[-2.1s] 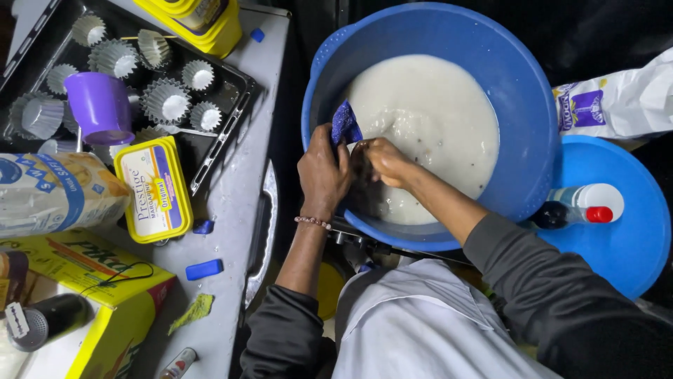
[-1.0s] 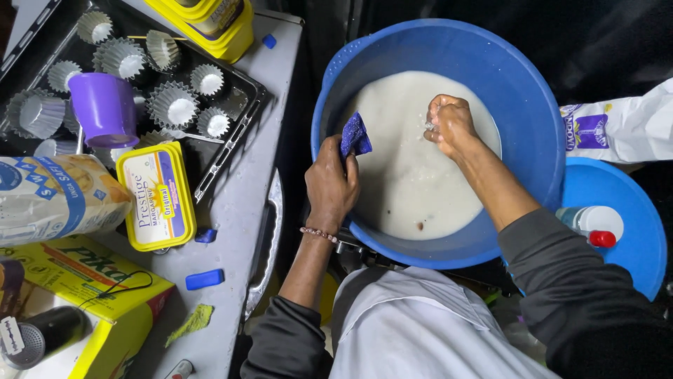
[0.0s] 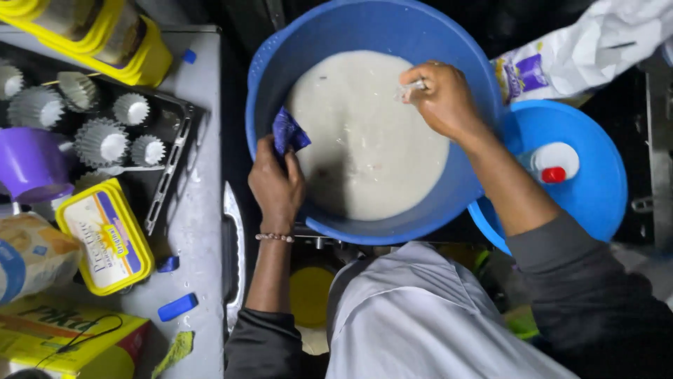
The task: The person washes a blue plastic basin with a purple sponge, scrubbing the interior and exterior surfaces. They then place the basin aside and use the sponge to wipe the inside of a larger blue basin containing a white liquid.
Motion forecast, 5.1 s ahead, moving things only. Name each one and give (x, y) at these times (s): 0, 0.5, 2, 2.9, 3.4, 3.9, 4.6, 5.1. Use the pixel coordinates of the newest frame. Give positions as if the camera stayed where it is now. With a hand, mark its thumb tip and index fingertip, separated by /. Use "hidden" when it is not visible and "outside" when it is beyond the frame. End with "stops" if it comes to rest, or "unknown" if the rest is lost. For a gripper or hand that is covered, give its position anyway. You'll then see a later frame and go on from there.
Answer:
purple sponge: (288, 131) (293, 135) (248, 103) (316, 18) (375, 4) (474, 98) (322, 222) (394, 215)
small whitish scrap: (411, 89) (655, 20) hidden hidden hidden hidden hidden hidden
large blue plastic basin: (374, 120) (374, 120) (392, 115) (378, 123) (373, 120) (362, 123) (366, 123) (366, 129)
left hand: (288, 149)/(280, 136) (292, 154)/(285, 142) (279, 161)/(246, 128) (272, 163)/(243, 125) (266, 166)/(240, 130) (263, 167)/(239, 131) (263, 153)/(238, 130) (258, 149)/(236, 132)
right hand: (413, 83)/(407, 77) (656, 10)/(659, 12) (268, 113)/(245, 115) (327, 23)/(320, 13) (384, 13)/(386, 6) (485, 96)/(486, 78) (333, 239)/(327, 226) (396, 224)/(410, 227)

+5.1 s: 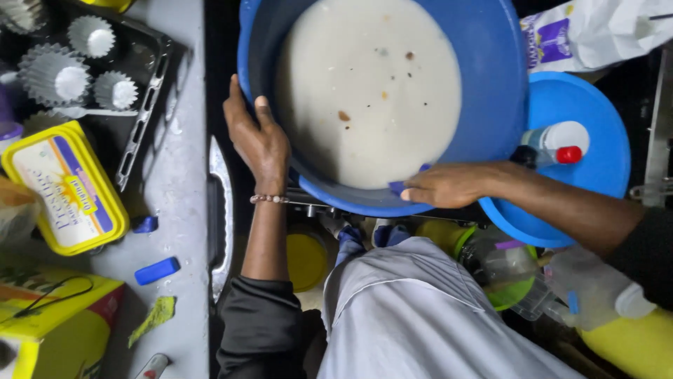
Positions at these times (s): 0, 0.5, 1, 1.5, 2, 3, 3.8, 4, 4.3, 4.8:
purple sponge: (405, 184) (321, 195) (262, 134) (326, 171) outside outside (463, 17) (470, 103) (381, 186) (402, 186)
large blue plastic basin: (383, 84) (397, 69) (397, 65) (402, 60) (400, 58) (382, 68) (376, 75) (376, 76) (373, 73) (380, 74)
left hand: (258, 98)/(233, 75) (245, 97)/(239, 74) (227, 112)/(242, 85) (253, 88)/(239, 71) (266, 104)/(239, 67) (262, 106)/(236, 70) (265, 107)/(238, 76) (266, 104)/(240, 75) stops
right hand: (408, 193)/(420, 197) (325, 196)/(319, 183) (257, 131)/(257, 123) (323, 163)/(314, 156) outside (441, 10)/(447, 12) (476, 58)/(458, 39) (472, 137)/(480, 133) (397, 185)/(386, 185) (421, 175)/(404, 182)

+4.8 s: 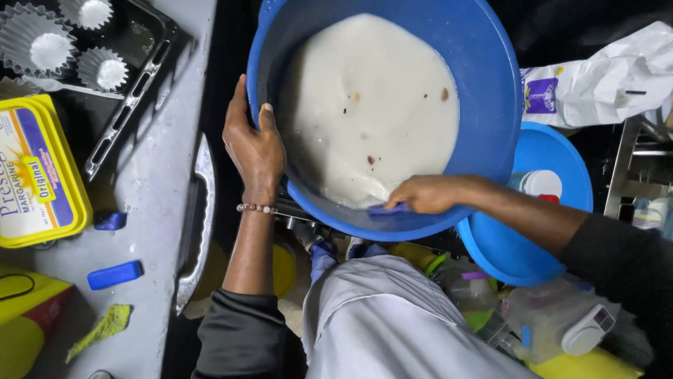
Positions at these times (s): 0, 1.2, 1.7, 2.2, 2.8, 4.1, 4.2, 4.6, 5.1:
purple sponge: (387, 211) (376, 221) (413, 218) (290, 185) hidden (382, 25) (412, 46) hidden hidden
large blue plastic basin: (384, 100) (398, 108) (396, 111) (397, 106) (405, 104) (403, 98) (403, 98) (394, 103) (393, 96)
left hand: (265, 107)/(242, 75) (260, 94)/(243, 75) (259, 97)/(243, 79) (252, 96)/(243, 78) (253, 92)/(244, 76) (257, 95)/(247, 76) (254, 96)/(245, 77) (248, 95)/(241, 78) (245, 92)/(239, 76)
right hand: (407, 203)/(388, 207) (397, 212)/(391, 219) (437, 219)/(432, 226) (301, 197)/(305, 184) (278, 115)/(275, 102) (381, 50)/(381, 36) (405, 71)/(403, 61) (414, 143)/(414, 143) (343, 190)/(350, 193)

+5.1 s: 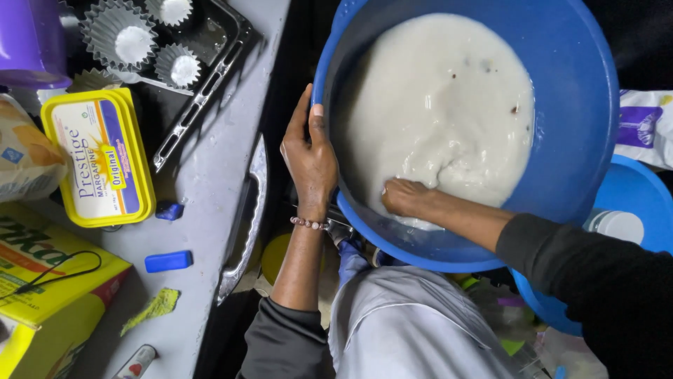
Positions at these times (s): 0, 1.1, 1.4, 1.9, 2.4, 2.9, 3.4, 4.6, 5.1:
purple sponge: hidden hidden hidden hidden (427, 133) (449, 136) (444, 129) (332, 141) (334, 163)
large blue plastic basin: (465, 116) (470, 113) (474, 120) (471, 114) (469, 125) (481, 136) stops
left hand: (313, 104)/(308, 84) (323, 102)/(317, 81) (326, 105)/(319, 86) (324, 104)/(317, 85) (321, 113)/(315, 95) (364, 189)/(321, 154) (358, 196)/(321, 158) (321, 142)/(298, 121) (293, 152)/(263, 128)
right hand: (388, 200)/(395, 204) (381, 183)/(369, 168) (372, 113)/(379, 113) (470, 132)/(479, 128) (445, 138)/(442, 131) (450, 123)/(459, 120) (441, 118)/(433, 111) (353, 122)/(367, 89) outside

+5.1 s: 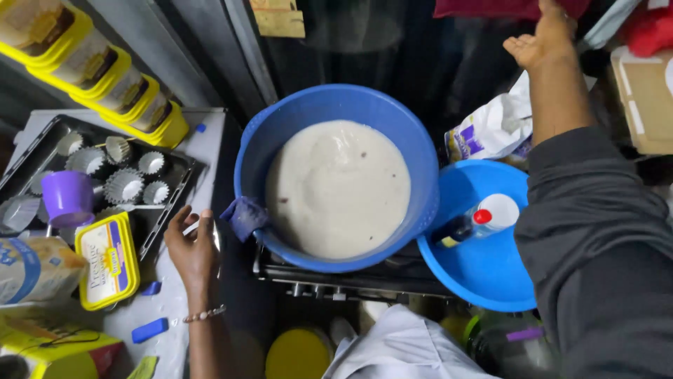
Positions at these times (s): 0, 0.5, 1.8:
dark red cloth: (505, 7) (459, 52) (273, 351)
left hand: (204, 213)/(187, 207) (355, 118)/(344, 92) (208, 327)/(208, 295)
right hand: outside/(548, 17) outside (180, 304)/(190, 307)

